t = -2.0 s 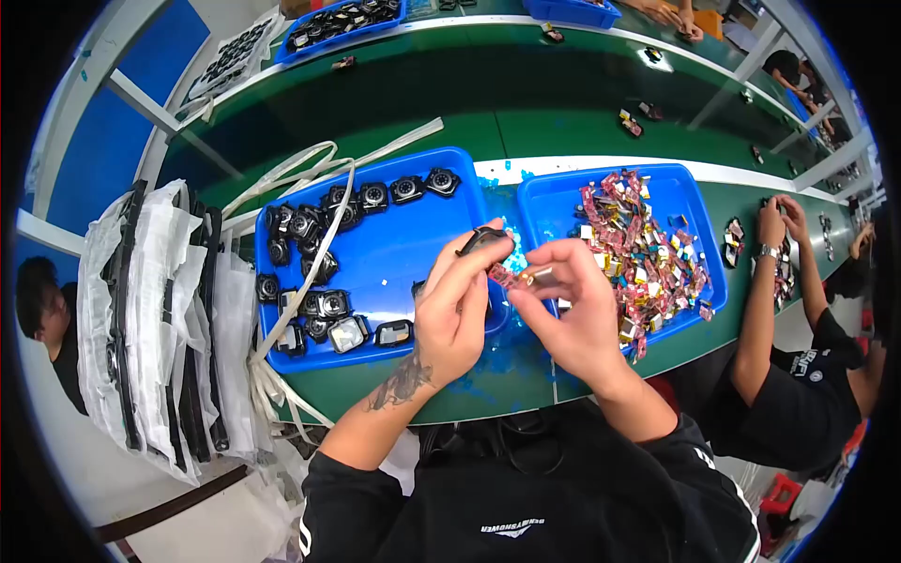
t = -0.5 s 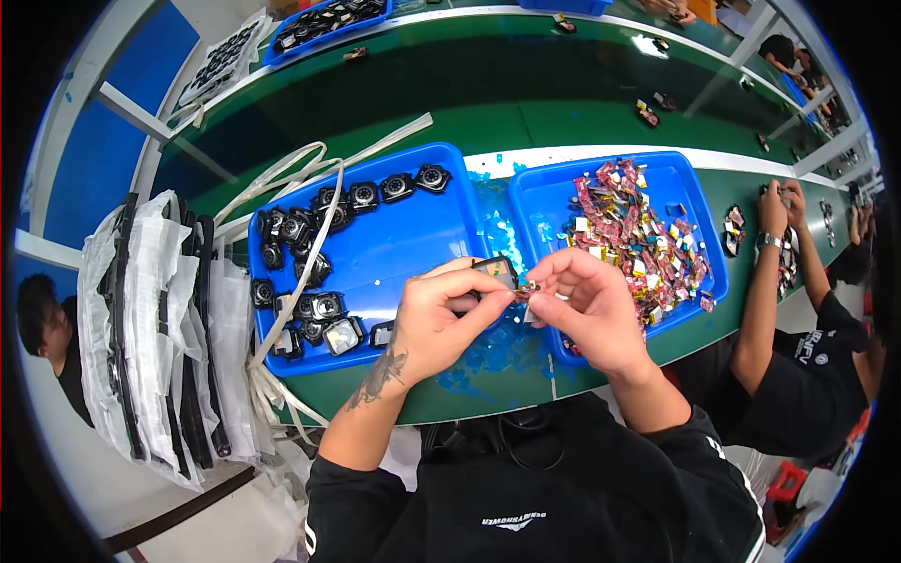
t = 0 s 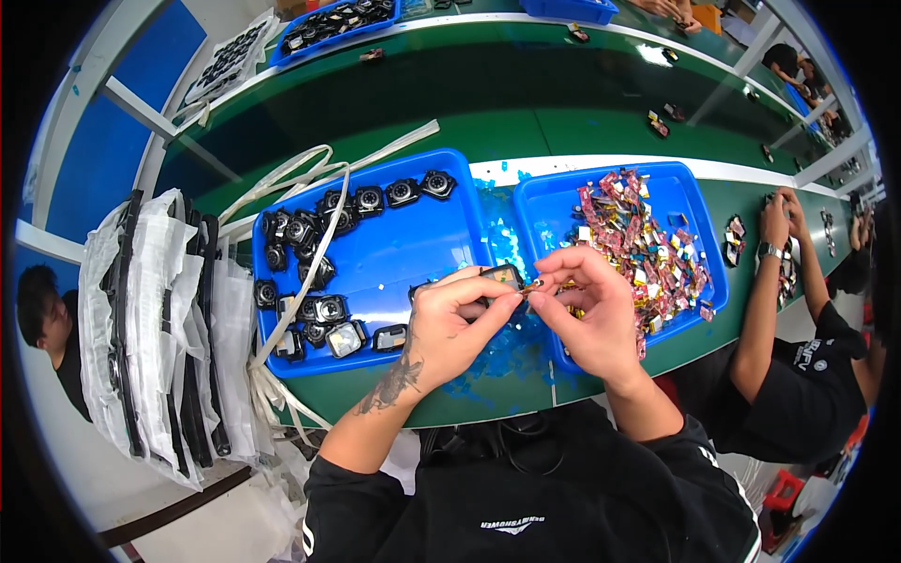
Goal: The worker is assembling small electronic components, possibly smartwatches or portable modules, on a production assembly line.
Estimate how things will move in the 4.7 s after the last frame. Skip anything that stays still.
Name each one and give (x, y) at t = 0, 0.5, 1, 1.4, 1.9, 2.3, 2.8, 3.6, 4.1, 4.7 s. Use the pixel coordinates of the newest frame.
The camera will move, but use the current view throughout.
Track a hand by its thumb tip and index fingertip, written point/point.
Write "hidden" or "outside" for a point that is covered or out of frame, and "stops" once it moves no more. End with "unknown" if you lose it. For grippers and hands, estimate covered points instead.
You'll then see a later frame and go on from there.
black smartwatch housing: (501, 280) (505, 282) (490, 273) (491, 277) (476, 161) (539, 111) (584, 112) stops
red circuit board with battery: (532, 287) (522, 283) (505, 283) (505, 295) (488, 179) (534, 112) (591, 114) stops
black smartwatch housing: (403, 193) (403, 193) (403, 193) (403, 193) (403, 193) (414, 193) (428, 194) (485, 248) (498, 276) (505, 286)
red circuit board with battery: hidden hidden hidden hidden hidden hidden hidden (585, 244) (549, 293) (539, 284)
left hand: (511, 303)/(513, 294) (512, 304)/(517, 257) (504, 289)/(499, 241) (508, 296)/(495, 242) (475, 262)/(460, 215) (406, 219)/(402, 186) (413, 189)/(416, 170) (514, 269)/(520, 238) (532, 295)/(537, 274) (537, 299)/(534, 285)
right hand: (533, 298)/(538, 266) (531, 288)/(544, 269) (517, 293)/(527, 259) (524, 292)/(523, 258) (526, 164)/(526, 138) (525, 119)/(537, 104) (590, 116)/(591, 111) (598, 237)/(594, 242) (552, 272)/(547, 258) (542, 283)/(547, 271)

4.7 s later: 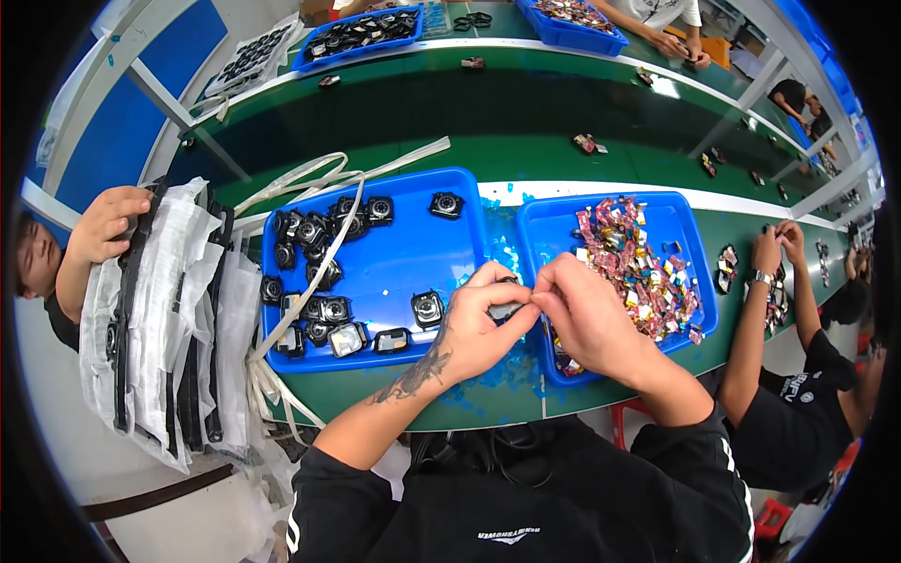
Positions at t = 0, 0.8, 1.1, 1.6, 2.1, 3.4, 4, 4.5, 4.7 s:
black smartwatch housing: (504, 300) (508, 305) (494, 297) (504, 310) (512, 292) (529, 297) (535, 281) (542, 286) (542, 288)
red circuit board with battery: (536, 300) (544, 305) (527, 285) (539, 305) (533, 281) hidden hidden hidden hidden
left hand: (534, 314)/(531, 301) (536, 315)/(532, 304) (531, 298)/(530, 300) (537, 315)/(535, 318) (524, 311)/(525, 267) (521, 298)/(518, 283) (523, 301)/(532, 267) (530, 314)/(541, 273) (530, 316)/(540, 273)
right hand: (540, 298)/(545, 287) (546, 293)/(550, 285) (550, 302)/(557, 294) (547, 298)/(534, 290) (586, 286)/(585, 277) (551, 290)/(551, 276) (546, 298)/(548, 290) (551, 302)/(552, 294) (548, 306)/(551, 299)

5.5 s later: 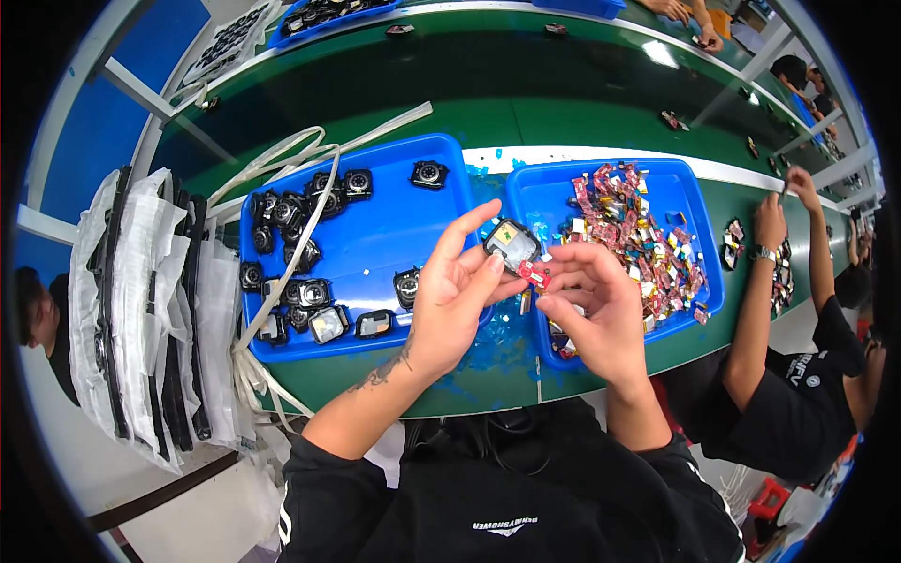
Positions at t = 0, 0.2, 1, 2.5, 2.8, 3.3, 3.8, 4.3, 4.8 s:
black smartwatch housing: (511, 245) (516, 248) (528, 278) (433, 288) (405, 298) (532, 107) (576, 113) stops
red circuit board with battery: (532, 274) (534, 275) (556, 297) (438, 314) (397, 331) (527, 115) (573, 118) stops
black smartwatch housing: (407, 287) (407, 287) (407, 287) (407, 287) (407, 287) (407, 287) (411, 293) (427, 251) (453, 251)
red circuit board with battery: hidden hidden hidden hidden hidden hidden hidden (620, 181) (534, 265)
left hand: (499, 258)/(505, 215) (509, 275)/(527, 242) (521, 298)/(529, 287) (518, 278)/(506, 250) (521, 276)/(507, 239) unknown
right hand: (542, 296)/(554, 256) (544, 289)/(548, 270) (554, 289)/(558, 280) (532, 274)/(538, 230) (538, 262)/(539, 214) (543, 116)/(552, 102) (578, 152)/(576, 148) (618, 182)/(621, 173) (538, 269)/(547, 251)

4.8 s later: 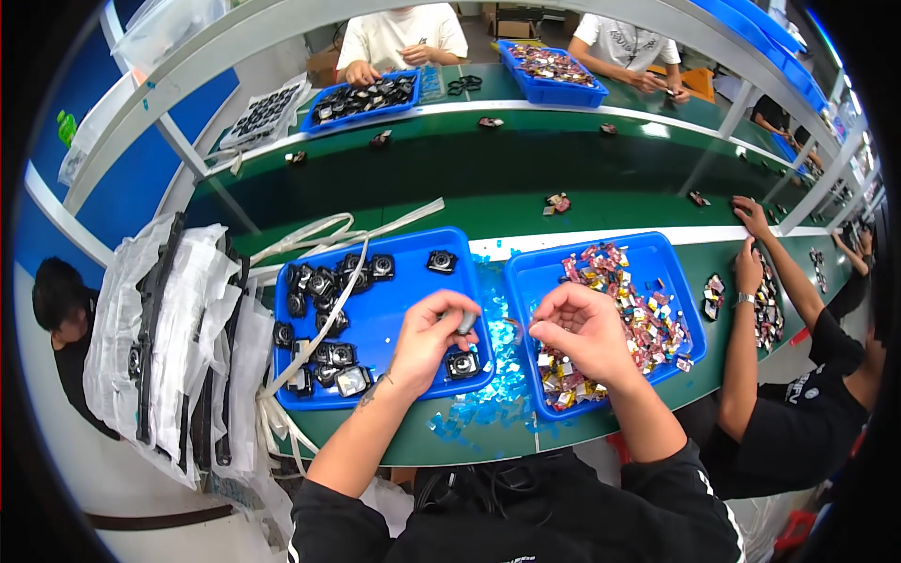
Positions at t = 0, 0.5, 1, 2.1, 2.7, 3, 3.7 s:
black smartwatch housing: (462, 322) (483, 347) (482, 353) (476, 339) (447, 311) (443, 306) (475, 341)
red circuit board with battery: (527, 329) (523, 356) (514, 351) (508, 357) (510, 368) (513, 362) (520, 351)
left hand: (465, 315)/(478, 309) (512, 356)/(511, 344) (506, 357)/(502, 350) (496, 342)/(499, 331) (452, 303)/(448, 288) (445, 296)/(449, 284) (510, 362)/(511, 351)
right hand: (530, 332)/(537, 317) (515, 337)/(525, 332) (513, 342)/(518, 333) (524, 348)/(516, 335) (522, 371)/(525, 359) (525, 370)/(529, 357) (520, 358)/(524, 349)

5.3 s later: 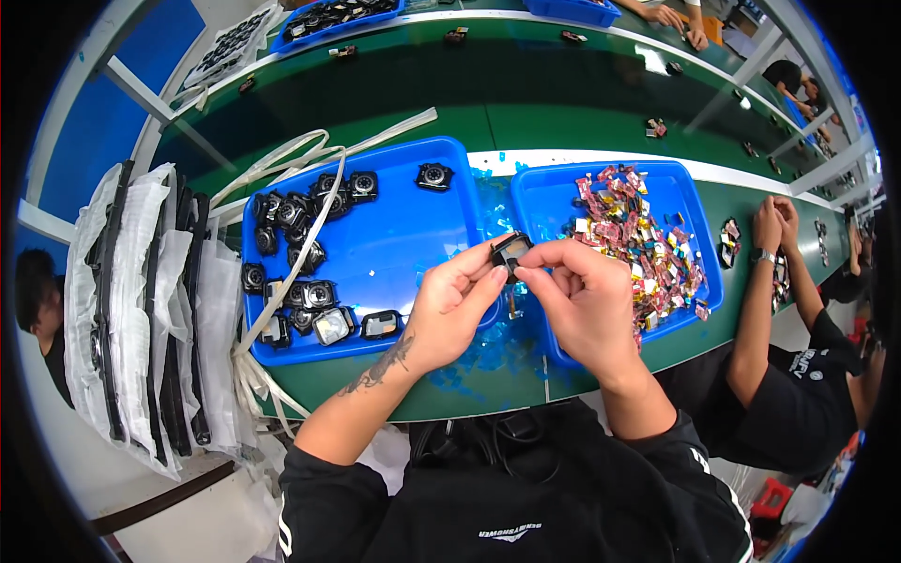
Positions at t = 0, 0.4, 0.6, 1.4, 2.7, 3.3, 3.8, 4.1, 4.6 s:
black smartwatch housing: (512, 253) (514, 252) (517, 257) (522, 265) (496, 245) (497, 258) (503, 277) (500, 268) (510, 265)
red circuit board with battery: (514, 291) (514, 296) (516, 300) (523, 302) (493, 286) (514, 289) (522, 278) (517, 268) (522, 276)
left hand: (503, 274)/(514, 238) (504, 279)/(515, 241) (505, 283)/(517, 247) (506, 279)/(527, 261) (480, 251)/(491, 224) (503, 288)/(512, 267) (514, 298)/(515, 296) (512, 287)/(518, 259) (510, 294)/(512, 224)
right hand: (526, 274)/(534, 265) (522, 273)/(524, 262) (522, 275)/(526, 268) (522, 265)/(533, 248) (520, 298)/(525, 270) (525, 289)/(537, 282) (536, 284)/(542, 278) (524, 281)/(542, 261) (532, 280)/(553, 253)

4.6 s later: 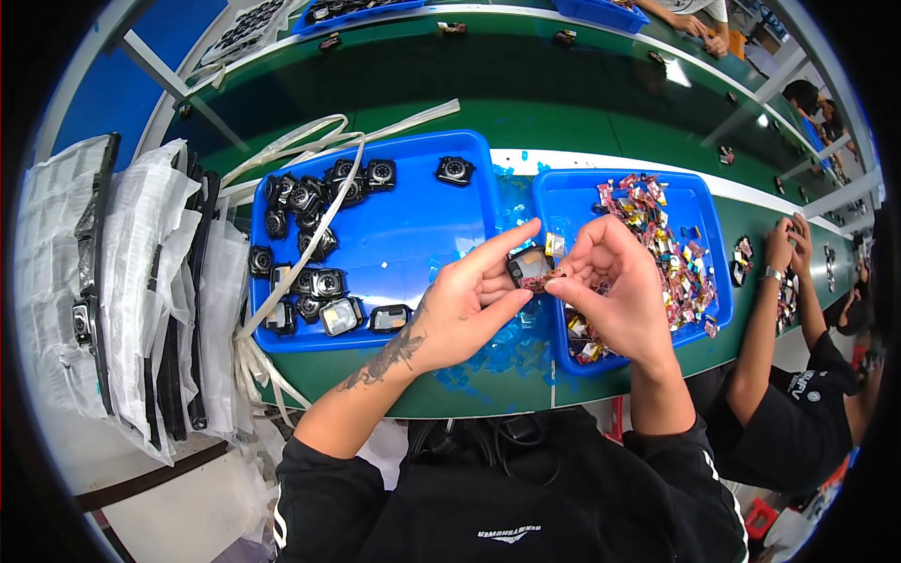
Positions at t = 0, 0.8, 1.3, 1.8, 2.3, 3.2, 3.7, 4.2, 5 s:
black smartwatch housing: (529, 266) (524, 264) (513, 265) (527, 144) (589, 114) stops
red circuit board with battery: (541, 279) (546, 265) (530, 262) (532, 130) (589, 110) stops
black smartwatch housing: (453, 170) (453, 170) (453, 170) (453, 170) (453, 170) (444, 229) (463, 252) (501, 266) (489, 249)
red circuit board with battery: hidden hidden hidden hidden hidden hidden (670, 174) (554, 289) (526, 249)
left hand: (527, 295)/(533, 224) (523, 284)/(528, 247) (526, 277)/(526, 248) (507, 250)/(501, 219) (480, 236)/(477, 226) (452, 218)/(473, 219) (477, 240)/(473, 221) (536, 295)/(542, 277) (518, 266)/(518, 265)
right hand: (550, 283)/(574, 257) (539, 281)/(560, 236) (535, 278)/(548, 236) (543, 151)/(547, 120) (483, 146)/(488, 125) (584, 214)/(599, 187) (686, 188)/(683, 185) (565, 292)/(576, 281) (559, 283)/(550, 249)

